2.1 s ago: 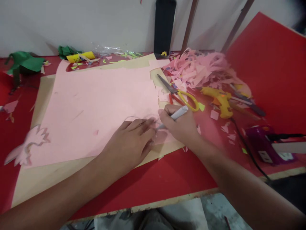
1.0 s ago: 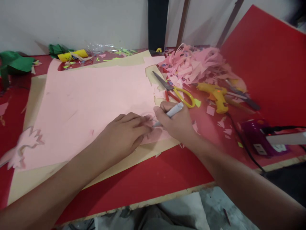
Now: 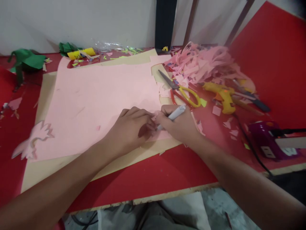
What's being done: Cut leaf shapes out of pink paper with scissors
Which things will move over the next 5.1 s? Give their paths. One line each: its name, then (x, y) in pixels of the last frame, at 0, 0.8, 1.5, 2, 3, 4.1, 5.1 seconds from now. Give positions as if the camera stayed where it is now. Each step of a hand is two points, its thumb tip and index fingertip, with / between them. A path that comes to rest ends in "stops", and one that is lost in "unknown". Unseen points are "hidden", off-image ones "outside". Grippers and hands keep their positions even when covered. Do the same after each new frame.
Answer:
white-grey pen: (171, 118) (173, 116) (182, 126) (176, 129) (172, 125) (172, 129) (174, 128)
right hand: (158, 112)/(173, 121) (160, 109)/(174, 121) (167, 115)/(174, 132) (163, 120)/(174, 134) (158, 114)/(170, 130) (161, 124)/(175, 133) (162, 119)/(175, 131)

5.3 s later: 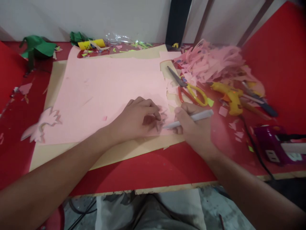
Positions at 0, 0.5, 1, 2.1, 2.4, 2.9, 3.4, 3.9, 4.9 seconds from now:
white-grey pen: (187, 119) (179, 121) (178, 123) (180, 123) (179, 123) (189, 117) (229, 93) (169, 108) (167, 111)
left hand: (157, 123)/(159, 122) (156, 123)/(158, 122) (155, 122)/(156, 122) (160, 127)/(158, 120) (159, 127)/(157, 121) (157, 124)/(157, 122) (181, 144)/(174, 144) (186, 154)/(185, 151) (184, 156)/(187, 146)
right hand: (174, 109)/(185, 125) (165, 112)/(175, 127) (166, 116)/(178, 128) (169, 115)/(180, 127) (168, 115)/(181, 128) (177, 104)/(185, 123) (219, 67)/(197, 93) (153, 96)/(160, 116) (153, 106)/(166, 117)

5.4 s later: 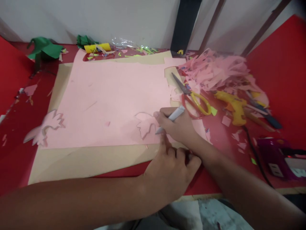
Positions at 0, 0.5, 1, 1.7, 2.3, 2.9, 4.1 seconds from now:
white-grey pen: (170, 119) (170, 121) (177, 116) (168, 118) (174, 114) (184, 112) (170, 115)
left hand: (186, 165)/(190, 155) (187, 165)/(190, 155) (187, 165)/(190, 155) (186, 165)/(190, 153) (186, 165)/(188, 154) (149, 106)/(153, 107) (146, 125)/(152, 122)
right hand: (156, 113)/(170, 124) (155, 113)/(170, 125) (161, 107)/(168, 123) (154, 112)/(169, 123) (159, 105)/(168, 121) (168, 96)/(172, 116) (158, 109)/(170, 121)

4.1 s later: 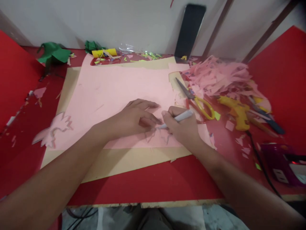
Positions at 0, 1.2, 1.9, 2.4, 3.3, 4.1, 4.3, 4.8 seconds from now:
white-grey pen: (175, 119) (174, 120) (177, 121) (179, 128) (175, 130) (174, 133) (176, 130) (172, 134)
left hand: (151, 128)/(157, 126) (150, 127)/(156, 126) (150, 128)/(158, 125) (152, 132)/(158, 124) (153, 133)/(157, 124) (154, 133)/(157, 124) (153, 134)/(157, 124) (151, 135)/(157, 123)
right hand: (164, 113)/(176, 125) (162, 113)/(175, 125) (165, 112)/(174, 127) (167, 115)/(177, 133) (163, 120)/(174, 135) (162, 123)/(172, 139) (166, 119)/(174, 136) (157, 125)/(170, 139)

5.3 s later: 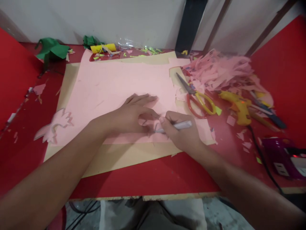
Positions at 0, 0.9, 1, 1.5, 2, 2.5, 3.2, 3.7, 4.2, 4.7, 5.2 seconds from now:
white-grey pen: (173, 128) (172, 131) (170, 134) (171, 131) (168, 134) (171, 130) (170, 130) (169, 134) (171, 129) (168, 120) (162, 123)
left hand: (151, 129)/(157, 119) (150, 132)/(158, 119) (150, 132)/(157, 119) (150, 132)/(157, 119) (149, 133)/(157, 118) (149, 133)/(158, 119) (149, 133)/(158, 119) (149, 133)/(158, 119) (149, 133)/(158, 119) (145, 121)/(154, 118) (147, 125)/(157, 116)
right hand: (160, 119)/(174, 131) (158, 123)/(170, 137) (156, 126)/(169, 139) (157, 124)/(169, 139) (156, 125)/(167, 139) (157, 122)/(169, 136) (155, 123)/(169, 137) (155, 124)/(169, 137) (157, 122)/(170, 136) (149, 111)/(161, 129) (147, 115)/(161, 129)

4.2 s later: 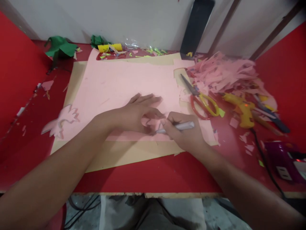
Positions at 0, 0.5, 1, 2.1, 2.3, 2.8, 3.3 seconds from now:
white-grey pen: (175, 128) (174, 118) (166, 122) (167, 125) (168, 123) (167, 126) (171, 123)
left hand: (153, 132)/(162, 118) (148, 119)/(157, 117) (151, 124)/(161, 115) stops
right hand: (161, 120)/(174, 134) (156, 108)/(166, 126) (152, 113)/(166, 127) (153, 117)/(168, 129) (153, 117)/(166, 129) (153, 118)/(168, 129) (157, 113)/(168, 128)

